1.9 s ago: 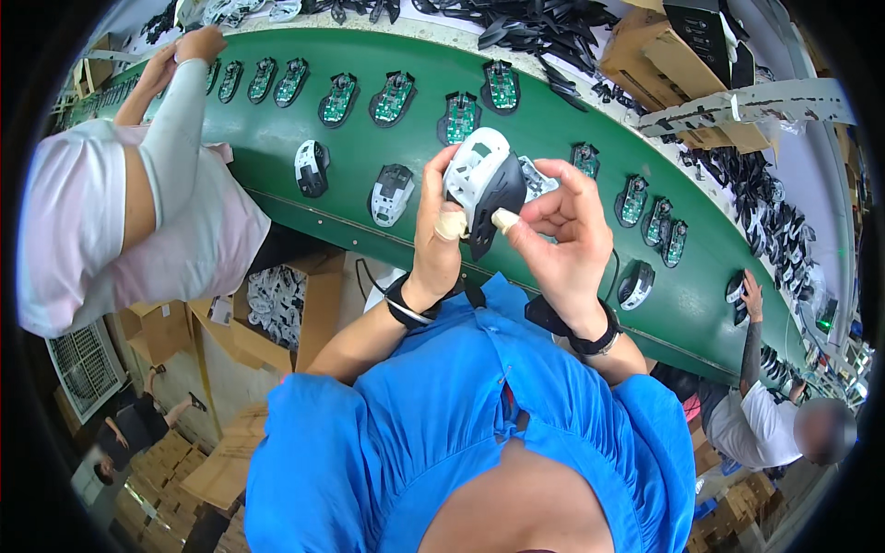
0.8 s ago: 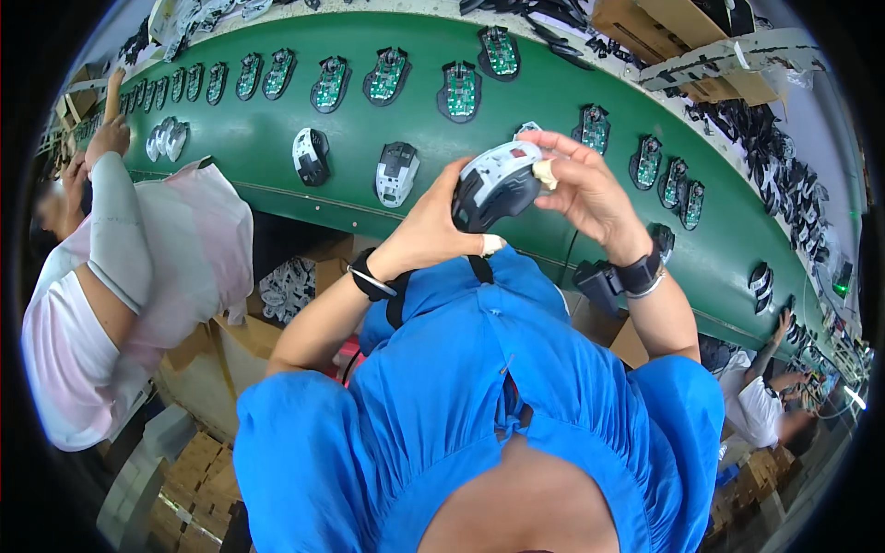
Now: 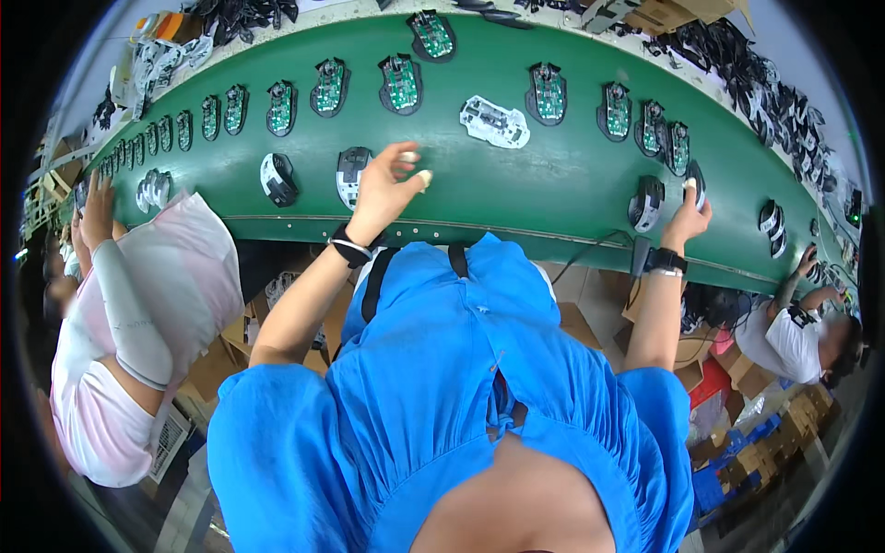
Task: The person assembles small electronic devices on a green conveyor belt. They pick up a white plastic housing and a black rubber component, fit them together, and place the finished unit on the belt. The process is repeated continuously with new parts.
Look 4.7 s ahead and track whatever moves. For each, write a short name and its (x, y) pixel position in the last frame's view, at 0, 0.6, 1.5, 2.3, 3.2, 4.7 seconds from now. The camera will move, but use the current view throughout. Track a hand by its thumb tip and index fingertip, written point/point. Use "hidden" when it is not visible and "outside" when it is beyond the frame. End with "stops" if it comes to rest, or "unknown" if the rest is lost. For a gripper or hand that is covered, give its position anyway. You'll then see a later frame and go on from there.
white mouse housing: (494, 122) (485, 102) (417, 144) (431, 149) (398, 150) (367, 200)
black rubber side grip: (506, 19) (499, 15) (518, 11) (441, 128) (404, 138) (355, 227)
left hand: (428, 184)/(415, 148) (474, 126)/(477, 106) (426, 151)/(387, 130) (422, 110)/(422, 108) (413, 131)/(392, 101) (394, 266)/(387, 161)
right hand: (683, 181)/(696, 190) (517, 40)/(516, 19) (524, 33)/(527, 31) (478, 126)/(472, 116) (439, 145)/(435, 129) (402, 260)/(384, 170)

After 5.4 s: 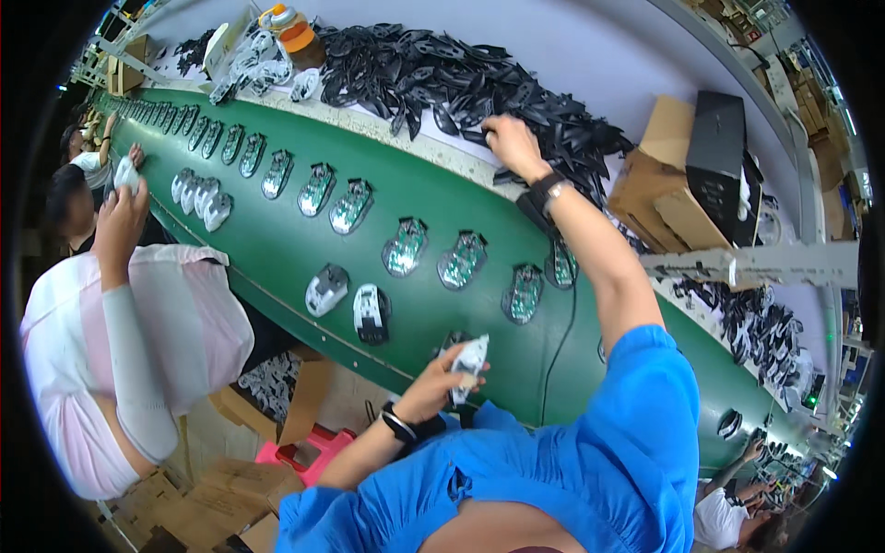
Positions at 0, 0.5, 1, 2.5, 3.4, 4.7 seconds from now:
white mouse housing: (469, 366) (446, 326) (489, 326) (497, 408) (641, 398) (637, 415)
white mouse housing: (451, 346) (451, 346) hidden hidden (467, 360) (506, 404)
black rubber side grip: hidden (531, 100) (519, 334) (496, 408) (645, 396) hidden
left hand: (470, 379)/(478, 345) (451, 340)/(446, 301) (459, 314)/(486, 287) (494, 427)/(495, 359) (471, 358)/(444, 326) (490, 405)/(510, 356)
right hand: (495, 136)/(489, 126) (533, 104)/(534, 94) (518, 348)/(529, 314) (524, 397)/(515, 369) (632, 392)/(645, 403) (563, 339)/(557, 323)

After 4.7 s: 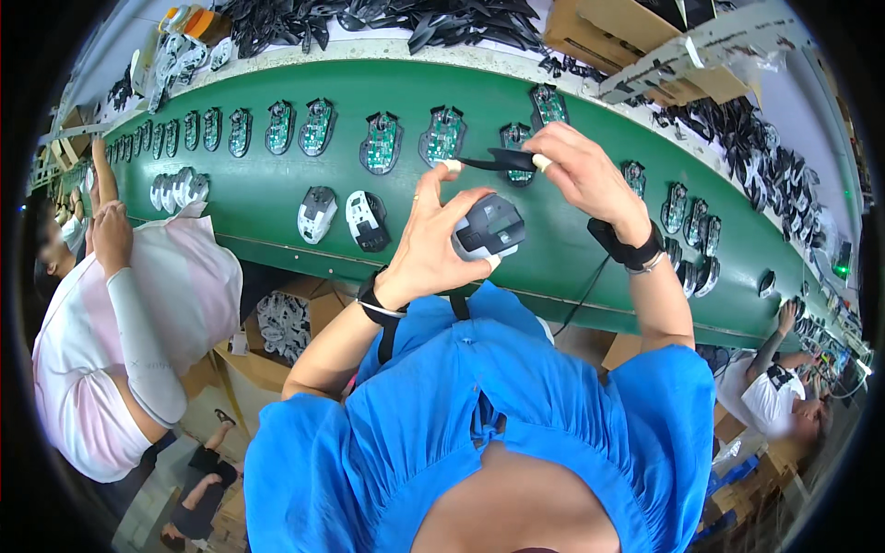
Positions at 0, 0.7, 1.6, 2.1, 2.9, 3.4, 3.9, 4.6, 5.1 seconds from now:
white mouse housing: (488, 228) (499, 255) (475, 214) (474, 224) (461, 189) (465, 372) (520, 214) (639, 238) (639, 238)
white mouse housing: (366, 220) (366, 220) (366, 220) (366, 220) (366, 220) (366, 220) (366, 220) (377, 226) (384, 215)
black rubber side grip: (501, 160) (503, 183) (488, 228) (484, 224) (481, 198) (454, 413) (528, 216) hidden hidden
left hand: (488, 255)/(489, 192) (501, 297)/(496, 224) (450, 192)/(462, 184) (455, 202)/(456, 190) (465, 260)/(447, 203) (442, 402)/(440, 321) (494, 273)/(478, 204) (368, 232)/(386, 215) (397, 235)/(380, 198)
right hand: (544, 163)/(531, 147) (517, 182)/(507, 170) (484, 242)/(499, 239) (478, 251)/(494, 246) (470, 211)/(464, 193) (445, 420)/(416, 329) (508, 226)/(537, 199) (484, 100)/(483, 78) (430, 16)/(429, 12)

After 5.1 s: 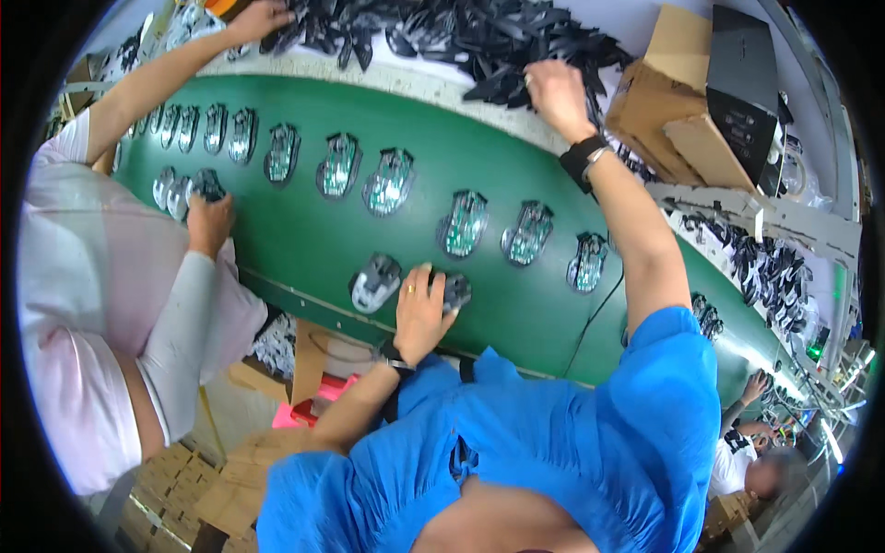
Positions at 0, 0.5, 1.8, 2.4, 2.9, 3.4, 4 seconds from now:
white mouse housing: (445, 292) (452, 292) (407, 327) (424, 311) (434, 332) (444, 311) (471, 351)
black rubber side grip: hidden (581, 93) (489, 302) (485, 311) (454, 316) (466, 320) (490, 392)
left hand: (451, 310)/(442, 273) (447, 266)/(450, 247) (410, 324)/(401, 274) (404, 293)/(419, 276) (411, 307)/(422, 291) (475, 367)/(422, 295) (470, 414)/(453, 346)
right hand: (533, 80)/(531, 73) (585, 107)/(583, 101) (500, 325)/(504, 306) (500, 319)/(500, 295) (464, 334)/(466, 313) (466, 343)/(459, 296) (513, 421)/(482, 320)

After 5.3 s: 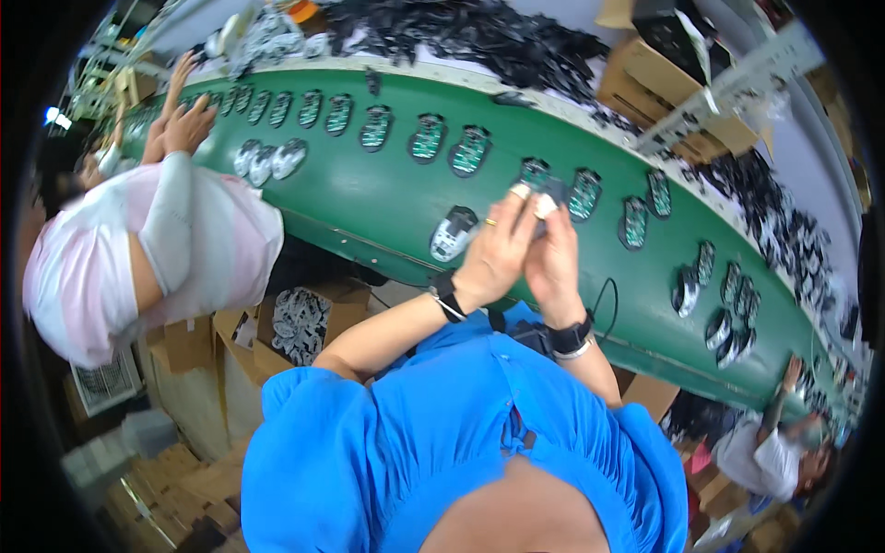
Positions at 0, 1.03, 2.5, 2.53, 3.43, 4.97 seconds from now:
white mouse housing: (548, 205) (685, 309) stops
white mouse housing: (454, 234) (380, 182) (387, 155) (388, 158) (411, 198) (662, 292)
white mouse housing: (289, 159) (289, 159) (289, 159) (289, 159) (289, 159) (354, 205)
black rubber side grip: hidden hidden (438, 157) (439, 160) (460, 193) (669, 300)
left hand: (526, 242)/(533, 197) (389, 213)/(397, 191) (399, 135)/(411, 136) (401, 138)/(414, 138) (440, 239)/(427, 188) (371, 223)/(342, 202)
right hand: (547, 208)/(549, 188) (550, 158)/(554, 133) (440, 172)/(443, 161) (442, 175)/(446, 164) (450, 208)/(446, 193) (648, 300)/(681, 303)

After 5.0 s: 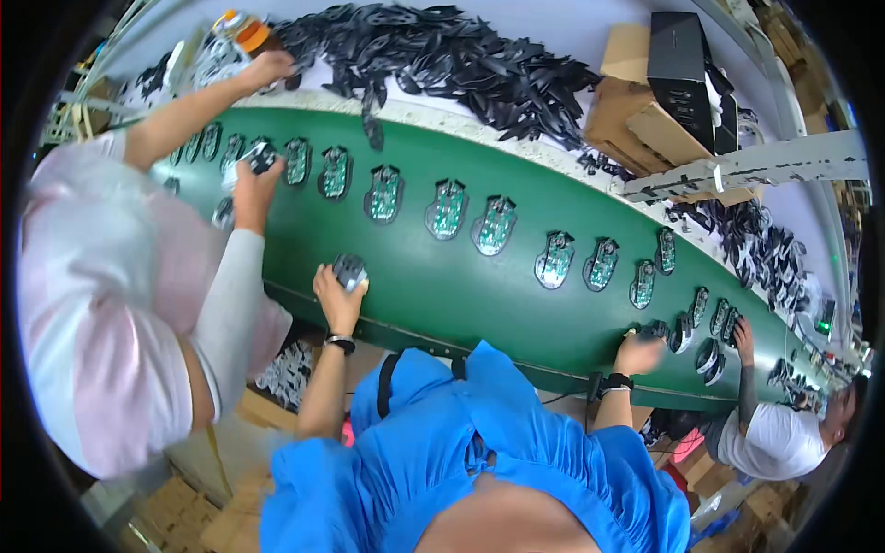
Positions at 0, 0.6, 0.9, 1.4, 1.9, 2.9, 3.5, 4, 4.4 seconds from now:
white mouse housing: (650, 333) (629, 339) stops
white mouse housing: (348, 274) (375, 281) (390, 266) (453, 306) (418, 357) (436, 322) (451, 334) (460, 317) (460, 457)
black rubber side grip: hidden hidden hidden (498, 254) (519, 299) (490, 343) (469, 332) (493, 322) (477, 462)
left hand: (363, 284)/(332, 264) (390, 289)/(364, 272) (406, 275)/(386, 248) (463, 322)/(462, 273) (440, 383)/(421, 323) (419, 310)/(437, 296) (437, 306)/(442, 285) (463, 376)/(448, 305) (467, 471)/(466, 398)
right hand: (636, 336)/(666, 338) (609, 255)/(637, 242) (564, 149)/(566, 128) (529, 235)/(511, 226) (534, 293)/(531, 280) (496, 350)/(496, 329) (465, 352)/(471, 342) (480, 348)/(476, 323) (492, 483)/(478, 390)

